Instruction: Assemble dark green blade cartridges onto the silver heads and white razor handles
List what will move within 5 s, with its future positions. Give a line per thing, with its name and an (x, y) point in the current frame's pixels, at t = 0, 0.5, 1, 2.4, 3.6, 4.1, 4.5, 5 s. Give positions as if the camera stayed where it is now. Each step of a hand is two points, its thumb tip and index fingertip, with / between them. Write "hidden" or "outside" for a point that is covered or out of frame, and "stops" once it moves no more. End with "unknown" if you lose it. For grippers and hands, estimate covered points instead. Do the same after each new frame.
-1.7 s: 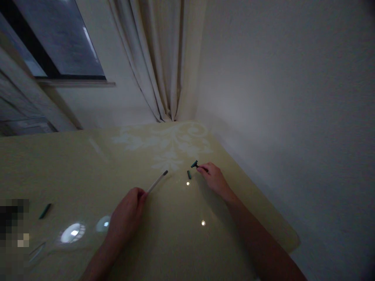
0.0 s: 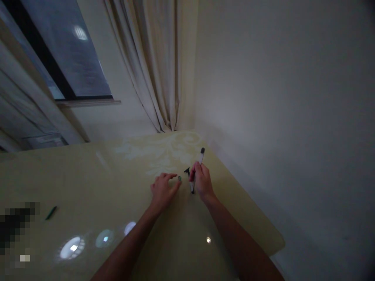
white toothbrush with dark bristles: (198, 166) (198, 168) (171, 195) (174, 193) (176, 194) (176, 192) (178, 191) (176, 194)
dark green blade cartridge: (180, 180) (179, 181) (159, 202) (156, 200) (154, 199) (156, 200) stops
left hand: (181, 182)/(178, 177) (181, 184)/(178, 180) (158, 206)/(154, 197) (158, 204)/(155, 193) (157, 203)/(154, 192) (158, 204)/(156, 194) stops
right hand: (195, 160)/(192, 172) (193, 161)/(193, 172) (162, 200)/(164, 206) (168, 194)/(172, 196) (169, 197)/(174, 199) stops

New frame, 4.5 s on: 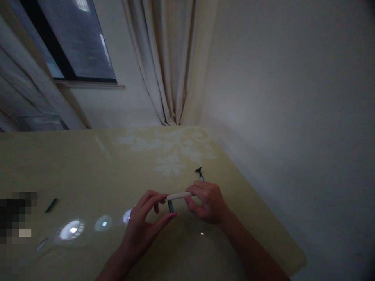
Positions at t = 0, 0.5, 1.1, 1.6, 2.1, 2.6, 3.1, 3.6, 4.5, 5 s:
white toothbrush with dark bristles: (191, 194) (188, 198) (187, 201) (185, 203) (191, 198) (190, 199) (186, 202) (191, 195) (192, 197) (187, 205)
right hand: (184, 198)/(185, 199) (182, 201)/(185, 201) (182, 204)/(184, 203) (183, 205)/(185, 204) (184, 203)/(185, 202) (183, 203)/(185, 202) (183, 203)/(185, 202) (185, 199)/(186, 198) (185, 201)/(187, 200) (183, 208)/(185, 204)

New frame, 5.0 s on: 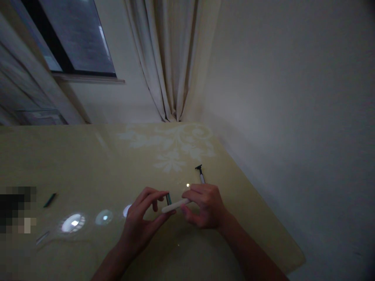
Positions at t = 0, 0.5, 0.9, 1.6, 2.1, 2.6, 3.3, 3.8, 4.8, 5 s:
white toothbrush with dark bristles: (187, 201) (193, 194) (188, 199) (190, 197) (191, 194) (192, 193) (192, 193) (192, 193) (192, 188) (188, 197)
right hand: (183, 204)/(185, 200) (186, 200)/(188, 197) (184, 202)/(186, 198) (185, 200)/(186, 197) (186, 197)/(187, 195) (185, 198)/(187, 195) (186, 199)/(188, 196) (186, 197)/(189, 194) (186, 191)/(188, 192) (182, 197)/(185, 194)

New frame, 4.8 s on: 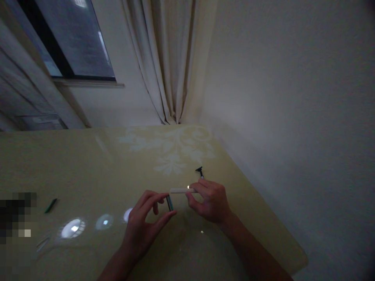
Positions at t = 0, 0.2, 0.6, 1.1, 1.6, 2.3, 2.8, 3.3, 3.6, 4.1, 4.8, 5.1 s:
white toothbrush with dark bristles: (193, 190) (189, 199) (192, 193) (193, 193) (191, 195) (192, 193) (187, 201) (193, 191) (192, 193) (191, 195) (194, 193) (195, 195)
right hand: (187, 194)/(189, 194) (183, 200)/(186, 196) (185, 196)/(188, 194) (185, 195)/(188, 194) (184, 197)/(187, 195) (185, 196)/(188, 194) (182, 202)/(186, 198) (185, 194)/(188, 194) (185, 195)/(187, 195) (185, 194)/(188, 194) (187, 196)/(189, 193) (186, 198)/(188, 194)

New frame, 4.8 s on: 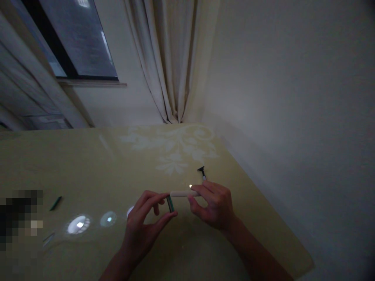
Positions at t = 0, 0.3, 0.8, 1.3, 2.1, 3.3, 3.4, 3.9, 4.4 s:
white toothbrush with dark bristles: (196, 194) (196, 195) (192, 201) (195, 197) (189, 202) (192, 199) (188, 204) (196, 196) (189, 202)
right hand: (189, 196)/(191, 193) (187, 199)/(190, 195) (186, 203)/(188, 198) (187, 200)/(189, 196) (185, 204)/(188, 199) (185, 203)/(188, 198) (184, 207)/(186, 201) (187, 201)/(189, 197) (185, 204)/(189, 200)

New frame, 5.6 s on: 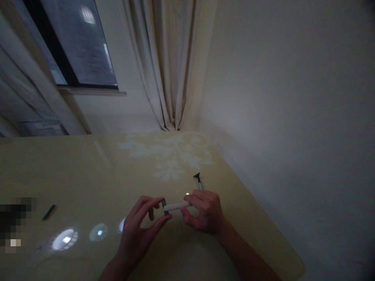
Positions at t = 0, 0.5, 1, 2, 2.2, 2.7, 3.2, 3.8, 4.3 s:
white toothbrush with dark bristles: (189, 204) (183, 210) (188, 202) (191, 199) (183, 208) (192, 199) (184, 208) (185, 206) (190, 202)

